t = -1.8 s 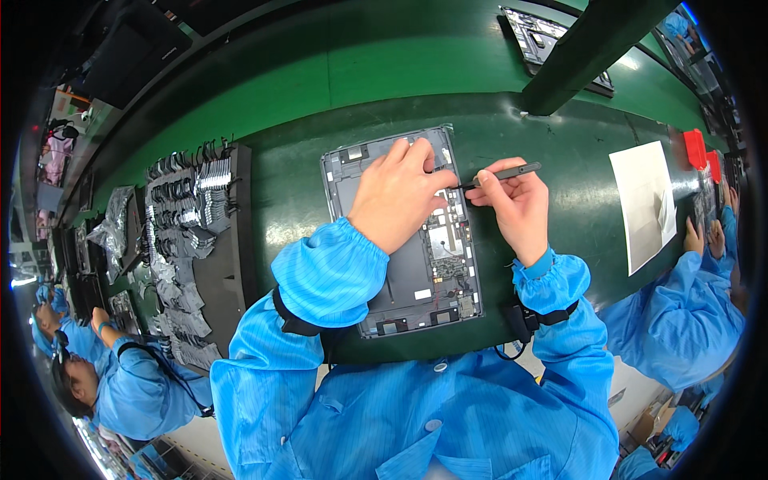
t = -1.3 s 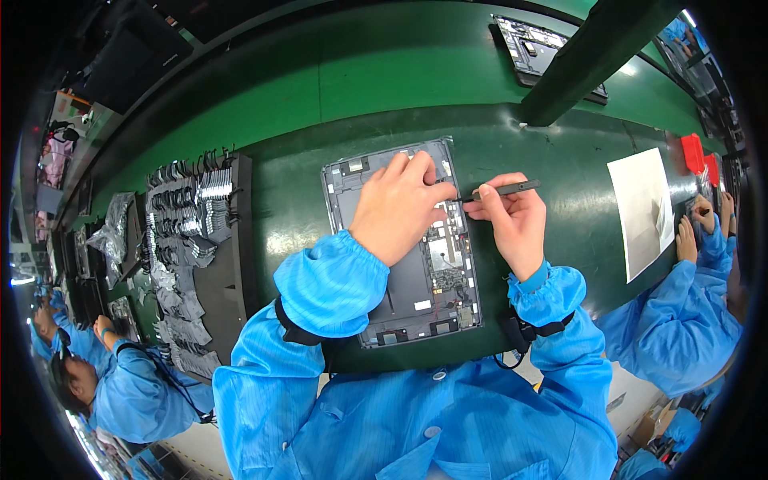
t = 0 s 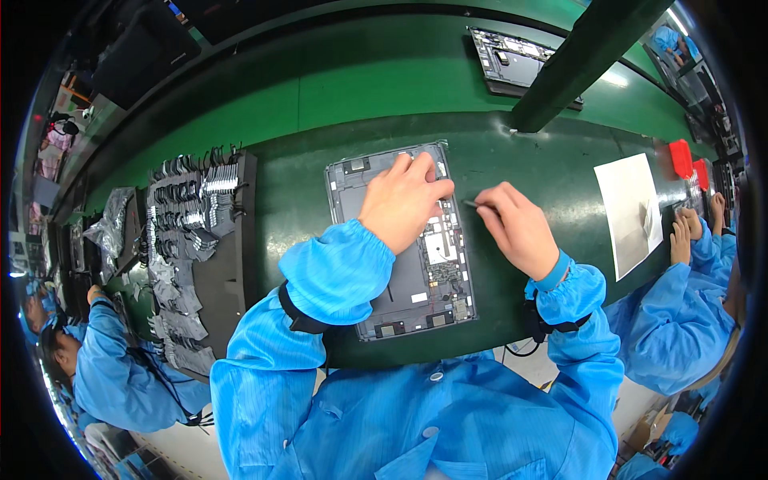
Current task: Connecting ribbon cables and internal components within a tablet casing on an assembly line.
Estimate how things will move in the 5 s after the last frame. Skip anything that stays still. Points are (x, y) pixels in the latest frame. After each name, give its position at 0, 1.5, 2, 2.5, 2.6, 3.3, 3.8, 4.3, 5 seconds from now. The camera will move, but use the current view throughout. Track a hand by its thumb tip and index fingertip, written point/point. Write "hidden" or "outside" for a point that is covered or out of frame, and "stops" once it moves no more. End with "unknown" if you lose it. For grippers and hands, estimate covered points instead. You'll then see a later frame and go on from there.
open gray tablet casing: (403, 242) (343, 99) (255, 80) (229, 98) stops
open gray tablet casing with foam pad: (518, 62) (518, 62) (518, 62) (496, 52) (486, 47) (401, 207) (405, 215) stops
black tweezers: (482, 206) (498, 204) (464, 242) (469, 232) (470, 230) (535, 204) (507, 245) (488, 255) (469, 266)
left hand: (435, 211)/(442, 198) (285, 102)/(296, 104) (276, 78)/(277, 91) (443, 59)/(424, 58) (430, 50)/(417, 52) (355, 120)/(356, 119) (437, 260)/(448, 247) (433, 264)/(439, 257) (433, 279)/(443, 271)
right hand: (485, 208)/(487, 198) (475, 204)/(468, 199) (452, 246)/(445, 238) (456, 237)/(452, 236) (456, 238)/(450, 235) (514, 198)/(507, 193) (493, 243)/(485, 237) (474, 253)/(469, 243) (453, 275)/(451, 269)

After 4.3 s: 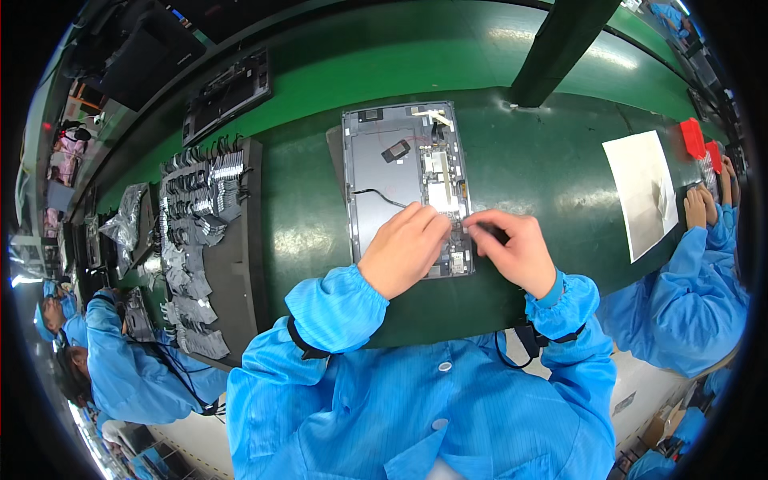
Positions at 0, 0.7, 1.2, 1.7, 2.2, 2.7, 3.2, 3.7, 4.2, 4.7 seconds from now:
black tweezers: (492, 232) (474, 245) (473, 253) (459, 255) (468, 253) (503, 237) (508, 239) (507, 241) (506, 241) (515, 245)
left hand: (436, 242)/(441, 235) (437, 258)/(446, 249) (434, 260)/(441, 250) (428, 276)/(440, 260) (423, 278)/(445, 246) (419, 279)/(443, 246) (428, 276)/(459, 247) (428, 270)/(451, 248) (427, 271)/(450, 246) (431, 265)/(435, 246)
right hand: (477, 231)/(472, 220) (457, 254)/(455, 248) (464, 258)/(457, 244) (462, 259)/(457, 248) (463, 257)/(458, 242) (485, 238)/(484, 227) (493, 239)/(491, 228) (494, 241)/(491, 228) (495, 239)/(492, 228) (500, 247)/(504, 235)

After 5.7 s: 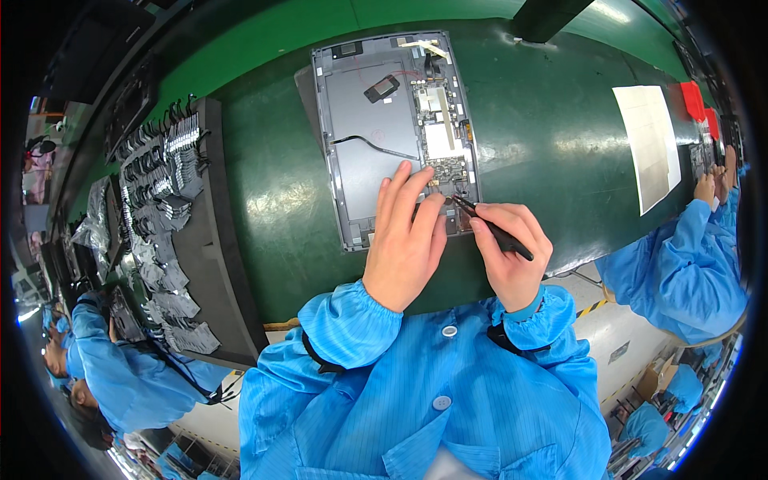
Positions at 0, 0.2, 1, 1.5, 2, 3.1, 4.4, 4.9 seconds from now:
black tweezers: (494, 229) (490, 232) (512, 178) (499, 170) (502, 171) (504, 169) (517, 109) (515, 113)
gray ribbon cable with foil patch: hidden hidden hidden hidden hidden hidden (173, 284) (209, 290)
right hand: (478, 220)/(483, 208) (478, 226)/(479, 211) (501, 182)/(500, 170) (483, 179)/(482, 169) (483, 179)/(485, 169) (483, 178)/(487, 167) (504, 111)/(493, 101) (496, 112)/(489, 104)

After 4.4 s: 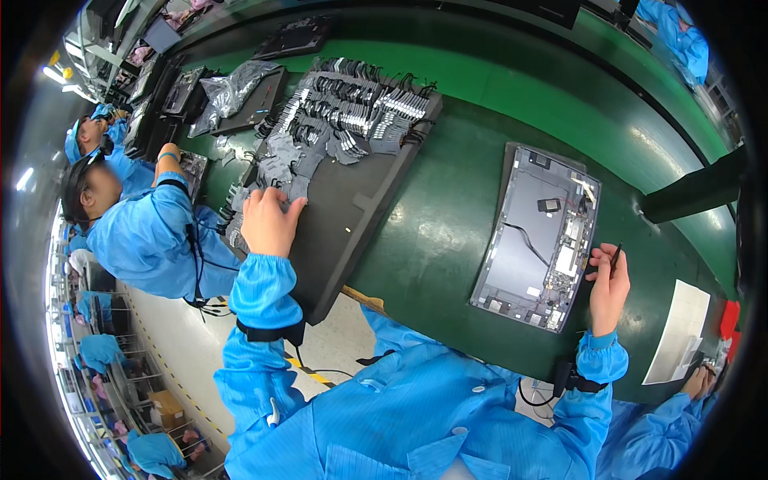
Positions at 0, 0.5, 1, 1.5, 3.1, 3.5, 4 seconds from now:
black tweezers: (614, 258) (612, 260) (604, 211) (597, 216) (599, 230) stops
gray ribbon cable with foil patch: (277, 194) (342, 228) (525, 207) (541, 204) (560, 214) (568, 218) (569, 218)
left hand: (297, 203)/(279, 203) (336, 228)/(332, 216) (520, 206)/(519, 182) (538, 196)/(538, 177) (562, 223)/(562, 215) (569, 228)/(568, 218) (570, 227)/(568, 218)
right hand: (606, 255)/(602, 244) (602, 253)/(600, 244) (589, 217)/(595, 207) (581, 225)/(592, 208) (598, 223)/(591, 225) (600, 224)/(594, 226) (605, 224)/(598, 226)

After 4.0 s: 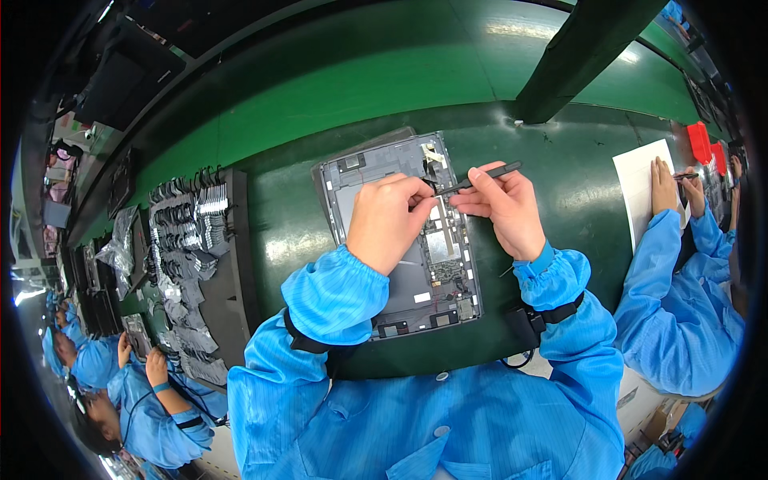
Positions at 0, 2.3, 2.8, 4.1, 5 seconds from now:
black tweezers: (478, 179) (497, 185) (495, 180) stops

